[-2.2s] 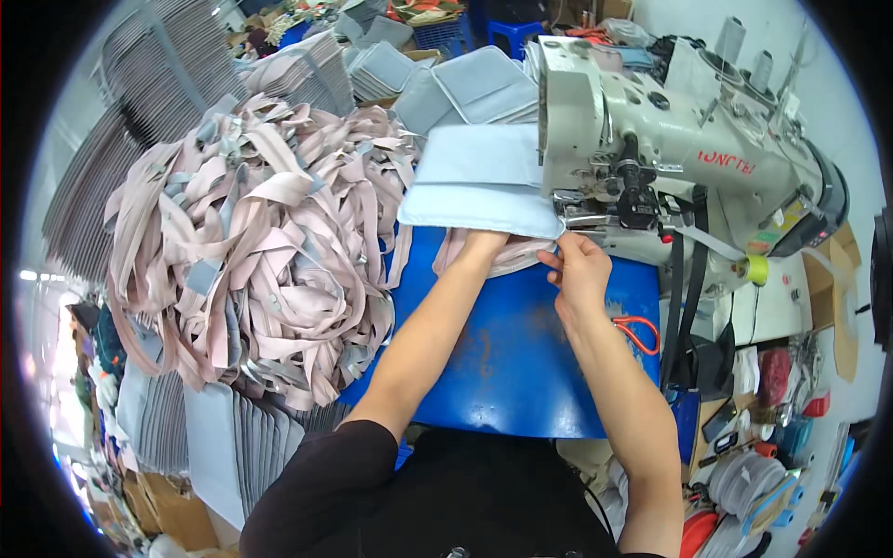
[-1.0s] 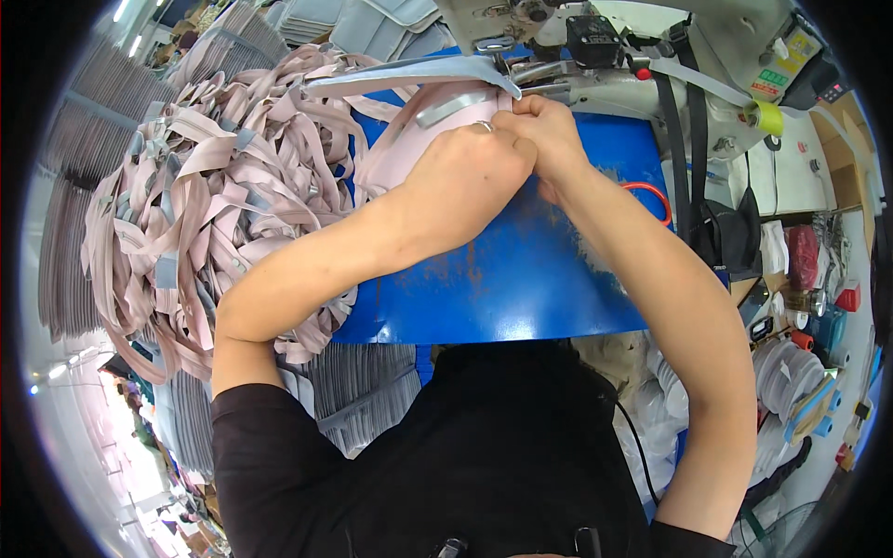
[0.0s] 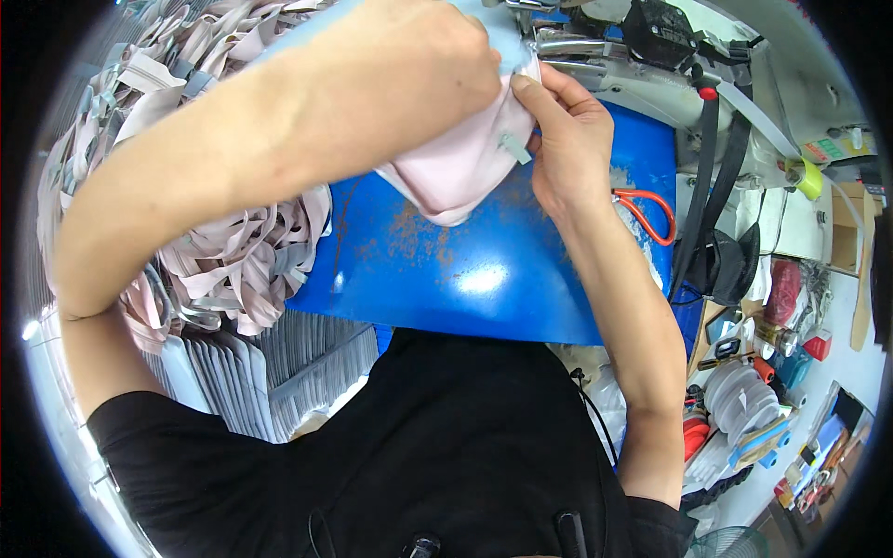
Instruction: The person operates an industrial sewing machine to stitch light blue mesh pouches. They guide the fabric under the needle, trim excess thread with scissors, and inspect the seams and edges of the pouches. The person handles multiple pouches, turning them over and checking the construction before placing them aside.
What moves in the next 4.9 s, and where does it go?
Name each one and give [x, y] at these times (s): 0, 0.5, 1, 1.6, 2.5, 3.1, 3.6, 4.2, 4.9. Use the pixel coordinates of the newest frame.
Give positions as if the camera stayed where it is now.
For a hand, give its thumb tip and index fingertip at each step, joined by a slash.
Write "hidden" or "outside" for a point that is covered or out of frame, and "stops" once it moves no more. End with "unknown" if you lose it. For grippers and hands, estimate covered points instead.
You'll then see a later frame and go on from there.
light blue and pink fabric pouch: [433, 133] [407, 102] [462, 100] [459, 135] [413, 48] [421, 71] [415, 82] [391, 93] [400, 116]
left hand: [431, 78]/[509, 52] [512, 111]/[534, 72] [460, 151]/[476, 110] [446, 107]/[448, 91] [509, 87]/[530, 75] [426, 83]/[492, 57] [459, 161]/[495, 103] [509, 166]/[536, 144] [400, 55]/[449, 34]
right hand: [519, 82]/[518, 68] [520, 88]/[519, 70] [513, 171]/[507, 132] [533, 117]/[544, 67] [525, 77]/[516, 71] [508, 69]/[520, 66] [504, 71]/[527, 65] [509, 94]/[504, 74] [519, 81]/[513, 68]

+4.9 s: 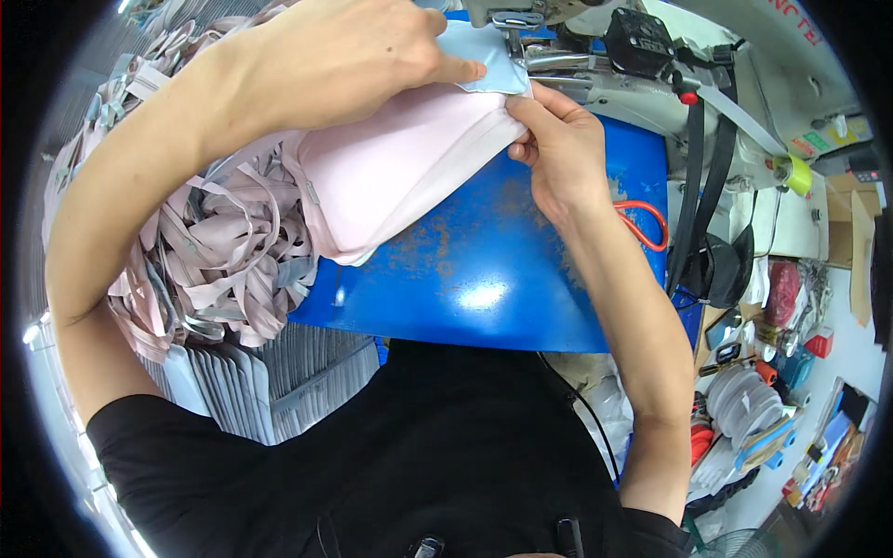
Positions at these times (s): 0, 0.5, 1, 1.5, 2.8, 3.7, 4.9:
light blue and pink fabric pouch: [398, 133] [417, 146] [443, 168] [437, 171] [415, 64] [369, 117] [372, 74]
left hand: [397, 75]/[443, 54] [481, 128]/[500, 83] [524, 218]/[535, 163] [515, 268]/[545, 255] [379, 83]/[477, 84] [494, 151]/[502, 119] [500, 115]/[530, 94]
right hand: [510, 97]/[505, 85] [517, 93]/[510, 80] [530, 239]/[532, 190] [534, 238]/[525, 218] [503, 114]/[515, 94] [519, 96]/[515, 86] [516, 94]/[506, 88]

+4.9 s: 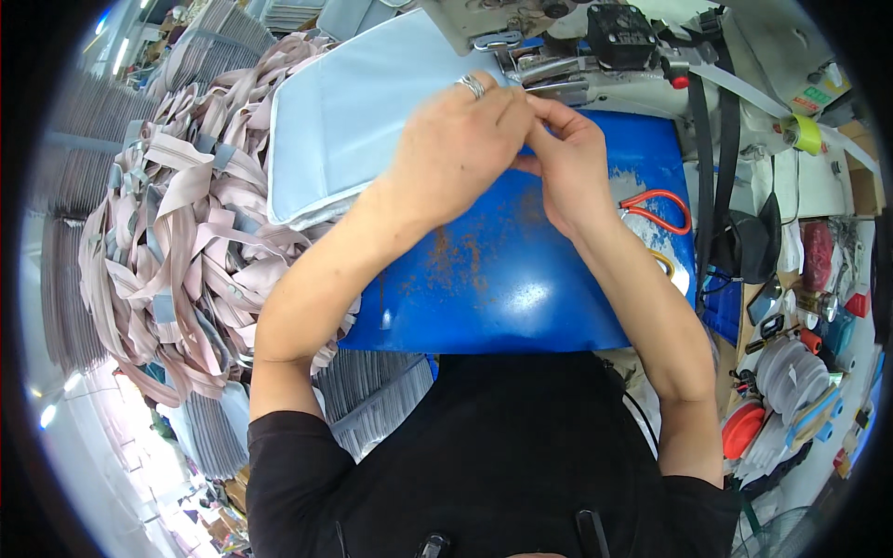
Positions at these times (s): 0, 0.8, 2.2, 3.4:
light blue and pink fabric pouch: [377, 114] [386, 117] [457, 195] [443, 172]
left hand: [503, 132]/[527, 108] [452, 128]/[498, 104] [546, 139]/[543, 106] [345, 171]/[341, 144]
right hand: [515, 109]/[505, 103] [515, 126]/[515, 109] [544, 124]/[535, 126] [667, 79]/[636, 89]

